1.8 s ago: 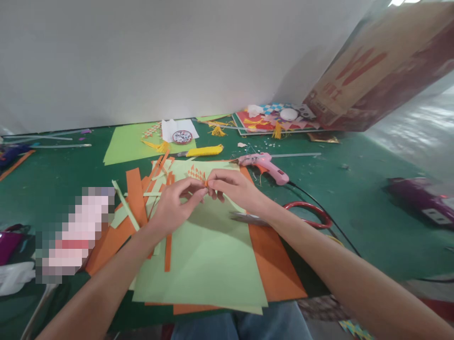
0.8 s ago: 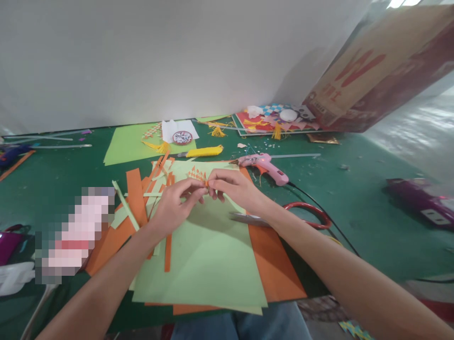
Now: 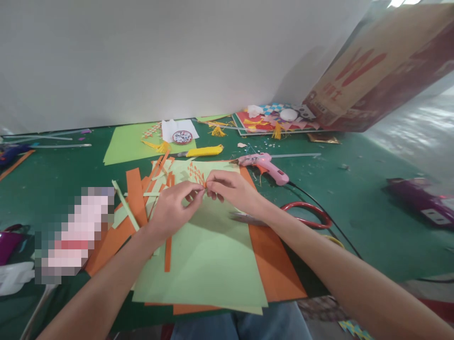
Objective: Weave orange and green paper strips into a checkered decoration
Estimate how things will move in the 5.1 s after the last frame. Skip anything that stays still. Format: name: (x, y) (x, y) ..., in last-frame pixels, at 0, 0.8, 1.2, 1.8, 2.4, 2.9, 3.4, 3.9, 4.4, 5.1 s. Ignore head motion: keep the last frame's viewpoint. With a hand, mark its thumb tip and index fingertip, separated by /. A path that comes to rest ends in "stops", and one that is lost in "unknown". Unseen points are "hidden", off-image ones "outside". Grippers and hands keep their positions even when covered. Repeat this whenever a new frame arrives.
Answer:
right hand: (208, 186)/(211, 193) (210, 189)/(213, 196) (211, 189)/(213, 196) (210, 193)/(213, 199) (211, 192)/(212, 199) (211, 174)/(218, 196) (205, 183)/(212, 197) (208, 189)/(210, 197) stops

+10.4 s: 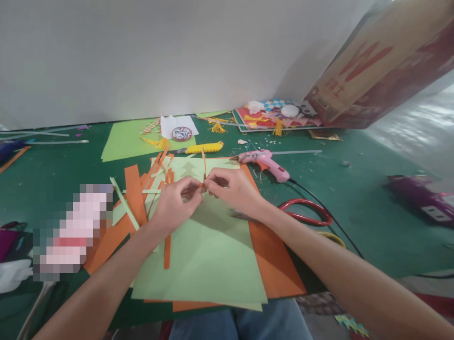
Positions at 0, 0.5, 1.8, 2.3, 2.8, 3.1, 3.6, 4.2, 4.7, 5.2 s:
orange and green woven paper decoration: (204, 165) (202, 167) (198, 172) (198, 172) (198, 172) (199, 172) (196, 173) stops

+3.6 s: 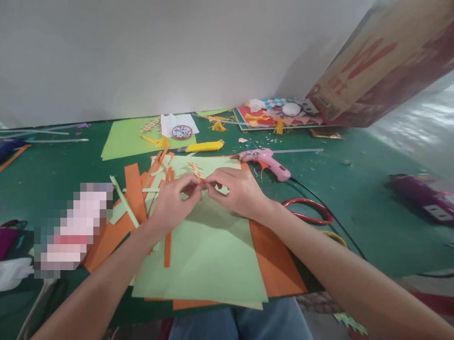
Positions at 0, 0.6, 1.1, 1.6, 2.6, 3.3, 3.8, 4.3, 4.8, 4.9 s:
orange and green woven paper decoration: (196, 171) (196, 172) (196, 173) (196, 173) (199, 174) (199, 175) (200, 176) (200, 177) stops

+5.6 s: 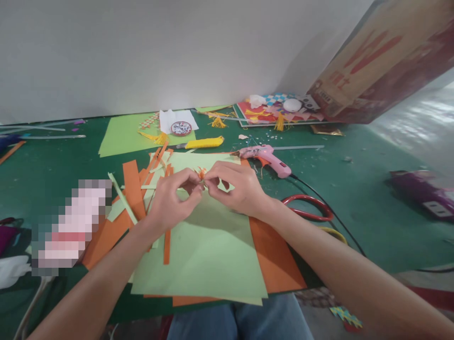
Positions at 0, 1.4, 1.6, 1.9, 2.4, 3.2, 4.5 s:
orange and green woven paper decoration: (201, 175) (205, 175) (205, 175) (205, 177) (204, 180) (206, 185) (210, 209)

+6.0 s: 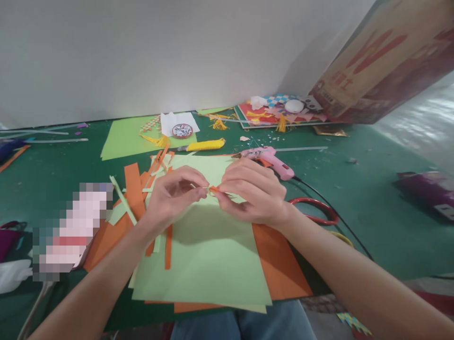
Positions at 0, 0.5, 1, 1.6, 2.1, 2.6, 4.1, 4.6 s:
orange and green woven paper decoration: (216, 191) (218, 187) (225, 207) (223, 202) (222, 198) (225, 198) (220, 194) (210, 182)
left hand: (209, 191)/(207, 188) (209, 192)/(210, 188) (210, 188)/(207, 190) (209, 189)/(207, 189) (209, 188)/(206, 192) (211, 191)/(210, 197) (212, 192)/(208, 198) (206, 183)/(196, 192)
right hand: (217, 190)/(224, 204) (220, 185)/(219, 194) (215, 183)/(221, 190) (213, 181)/(219, 188) (212, 179)/(221, 188) (212, 178)/(219, 188) (209, 185)/(217, 191) (205, 185)/(213, 186)

